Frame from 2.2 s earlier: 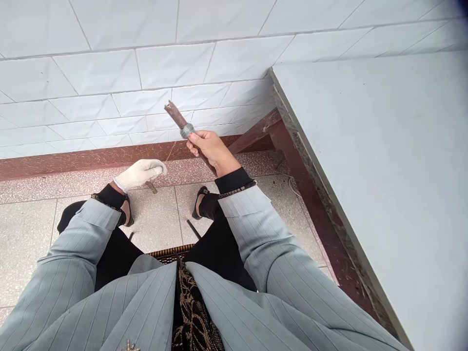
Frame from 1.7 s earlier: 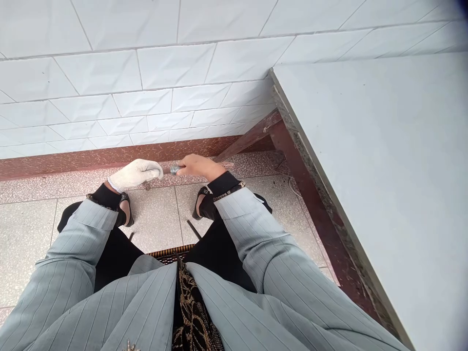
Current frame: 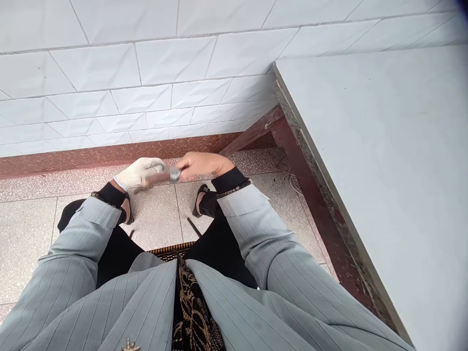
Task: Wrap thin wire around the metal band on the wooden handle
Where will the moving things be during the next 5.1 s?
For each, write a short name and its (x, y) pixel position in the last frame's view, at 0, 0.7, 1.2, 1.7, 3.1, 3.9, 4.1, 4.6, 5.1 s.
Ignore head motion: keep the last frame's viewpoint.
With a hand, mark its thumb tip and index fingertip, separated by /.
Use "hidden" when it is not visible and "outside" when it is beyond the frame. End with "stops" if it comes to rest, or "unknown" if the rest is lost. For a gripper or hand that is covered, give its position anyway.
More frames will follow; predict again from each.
wooden handle with wire coil: (175, 175) (179, 158) (171, 189) (185, 135) (178, 153) (190, 133) (184, 140) (172, 181) (189, 133)
curved brown stick: (139, 189) (146, 188) (143, 190) hidden (153, 192) (147, 190) (145, 192) (147, 192) (148, 189)
left hand: (162, 169)/(164, 173) (159, 167)/(161, 171) (160, 168)/(162, 172) (165, 173)/(166, 179) (168, 179)/(167, 184) (163, 169)/(164, 174) (164, 171)/(164, 177) (161, 173)/(161, 178) (157, 164)/(160, 168)
right hand: (176, 180)/(176, 179) (181, 164)/(185, 166) (176, 193)/(181, 191) (179, 140)/(187, 148) (178, 159)/(184, 162) (184, 134)/(193, 145) (182, 145)/(189, 151) (176, 184)/(181, 184) (184, 133)/(194, 144)

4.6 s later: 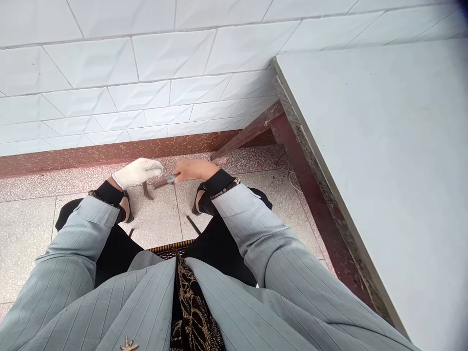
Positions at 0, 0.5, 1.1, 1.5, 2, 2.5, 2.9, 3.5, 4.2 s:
wooden handle with wire coil: (171, 179) (188, 131) (176, 163) (174, 175) (186, 132) (168, 177) (157, 173) (176, 134) (165, 188)
curved brown stick: (146, 190) (147, 187) (147, 186) (152, 189) (147, 191) (150, 190) (148, 191) (149, 201) (143, 185)
left hand: (160, 172)/(160, 176) (156, 162)/(159, 166) (156, 164)/(159, 167) (155, 161)/(158, 164) (162, 170)/(163, 176) (151, 163)/(154, 167) (148, 160)/(150, 163) (156, 169)/(156, 173) (152, 162)/(154, 165)
right hand: (175, 183)/(180, 183) (182, 130)/(193, 142) (180, 168)/(185, 169) (176, 181)/(179, 180) (180, 135)/(186, 143) (175, 180)/(179, 181) (163, 179)/(162, 179) (181, 143)/(179, 142) (173, 193)/(167, 192)

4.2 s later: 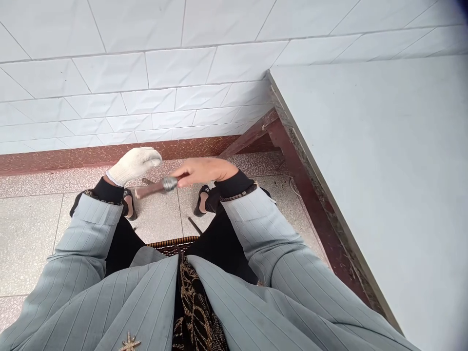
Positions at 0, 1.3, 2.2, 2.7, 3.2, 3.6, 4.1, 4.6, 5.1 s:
wooden handle with wire coil: (170, 183) (173, 193) (181, 155) (178, 171) (187, 137) (179, 178) (194, 133) (185, 146) (174, 191)
curved brown stick: (148, 181) (150, 186) (159, 200) (153, 200) (164, 186) (158, 197) (161, 193) (160, 192) (159, 189)
left hand: (158, 160)/(159, 164) (159, 164)/(161, 167) (168, 174)/(165, 179) (164, 167)/(165, 172) (172, 177)/(172, 183) (163, 165)/(165, 169) (166, 167)/(166, 173) (170, 178)/(166, 184) (163, 166)/(163, 170)
right hand: (177, 188)/(172, 187) (182, 194)/(180, 197) (187, 160)/(188, 162) (183, 176)/(181, 176) (189, 144)/(191, 149) (187, 178)/(188, 180) (197, 144)/(196, 151) (191, 152)/(192, 156) (184, 191)/(185, 194)

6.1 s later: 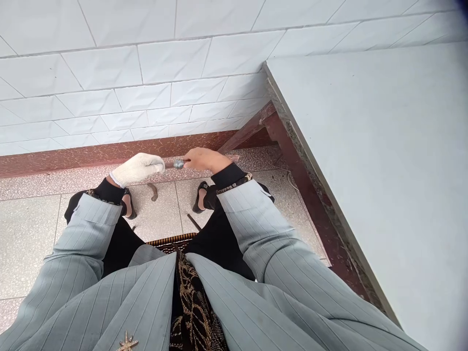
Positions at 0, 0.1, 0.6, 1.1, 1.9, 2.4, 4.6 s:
wooden handle with wire coil: (178, 164) (177, 174) (178, 165) (183, 138) (190, 144) (192, 128) (189, 150)
curved brown stick: (154, 190) (155, 190) (153, 193) (154, 191) (149, 188) (154, 189) (155, 180)
left hand: (161, 168)/(162, 172) (161, 166)/(162, 171) (159, 163)/(160, 167) (168, 176)/(166, 182) (165, 168)/(164, 173) (170, 175)/(169, 181) (155, 160)/(158, 164)
right hand: (186, 166)/(187, 169) (185, 174)/(187, 177) (182, 171)/(181, 172) (186, 145)/(189, 149) (191, 154)/(189, 157) (189, 133)/(193, 139) (191, 159)/(188, 162)

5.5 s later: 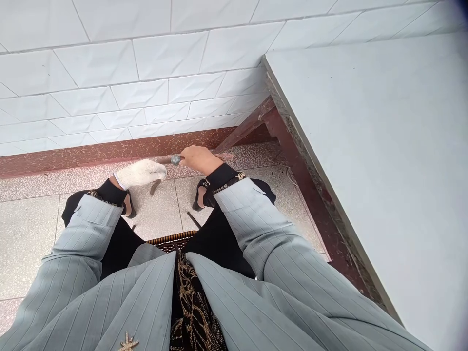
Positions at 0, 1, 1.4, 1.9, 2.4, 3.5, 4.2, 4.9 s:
wooden handle with wire coil: (175, 160) (177, 132) (175, 149) (176, 193) (181, 152) (180, 157) (175, 168) (180, 146)
curved brown stick: (155, 185) (154, 185) (151, 195) (156, 197) (153, 209) (153, 195) (154, 196) (146, 203)
left hand: (165, 176)/(159, 182) (161, 168)/(162, 173) (159, 186)/(157, 191) (158, 184)/(159, 186) (161, 185)/(163, 189) (159, 180)/(161, 185) (160, 184)/(161, 188) (160, 186)/(161, 190)
right hand: (181, 164)/(184, 162) (172, 136)/(183, 144) (177, 155)/(180, 161) (183, 195)/(186, 196) (180, 156)/(188, 162) (183, 164)/(186, 168) (181, 173)/(183, 174) (180, 151)/(183, 158)

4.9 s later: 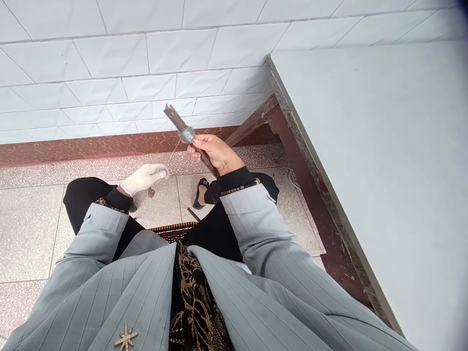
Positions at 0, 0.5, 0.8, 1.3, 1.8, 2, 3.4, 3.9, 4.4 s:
wooden handle with wire coil: (187, 135) (178, 156) (180, 190) (186, 135) (186, 135) (187, 138) (198, 122) (212, 110) (190, 138)
curved brown stick: (151, 191) (161, 195) (156, 198) (154, 198) (152, 198) (151, 194) (171, 188) (169, 187) (156, 188)
left hand: (165, 174)/(166, 180) (170, 180)/(168, 185) (165, 175)/(165, 180) (168, 175)/(169, 181) (166, 166)/(166, 173) (164, 165)/(166, 171) (173, 176)/(176, 183) (161, 188)/(175, 168) (130, 160)/(154, 171)
right hand: (188, 139)/(189, 147) (183, 162)/(186, 164) (188, 192)/(191, 193) (183, 139)/(190, 146) (184, 140)/(191, 147) (184, 140)/(191, 147) (201, 124)/(183, 129) (205, 109)/(190, 117) (191, 142)/(193, 144)

